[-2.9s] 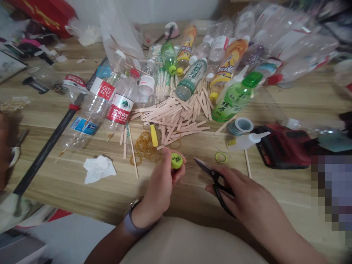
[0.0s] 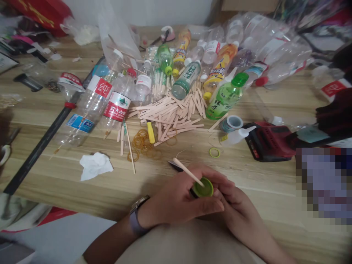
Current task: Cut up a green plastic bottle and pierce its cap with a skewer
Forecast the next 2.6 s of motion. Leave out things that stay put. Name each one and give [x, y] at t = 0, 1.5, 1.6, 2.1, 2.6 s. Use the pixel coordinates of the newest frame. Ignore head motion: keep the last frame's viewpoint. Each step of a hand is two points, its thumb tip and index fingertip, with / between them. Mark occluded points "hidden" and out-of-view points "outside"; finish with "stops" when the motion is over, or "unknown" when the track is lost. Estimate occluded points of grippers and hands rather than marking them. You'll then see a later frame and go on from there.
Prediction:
lime green bottle cap: [203, 188] [194, 180] [196, 181] [190, 175] [183, 167]
wooden skewer: [195, 178] [190, 175] [190, 176] [189, 174] [204, 186]
left hand: [227, 205]/[229, 181] [219, 209]/[208, 187] [219, 207]/[210, 184] [210, 194]/[205, 178] [195, 173]/[197, 170]
right hand: [208, 186]/[199, 194] [206, 188]/[201, 205] [205, 188]/[198, 196] [212, 180]/[201, 188] [202, 187]/[209, 195]

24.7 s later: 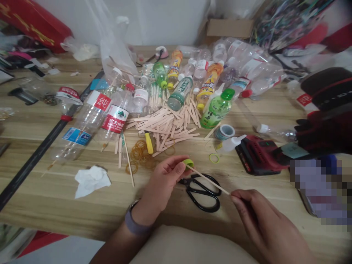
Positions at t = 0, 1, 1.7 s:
lime green bottle cap: [188, 164] [207, 185] [195, 180]
wooden skewer: [212, 183] [201, 181] [204, 188]
left hand: [190, 162]/[189, 158] [217, 196]/[210, 176] [202, 182]/[202, 175]
right hand: [235, 201]/[231, 199] [220, 193]/[212, 194] [221, 195]/[212, 198]

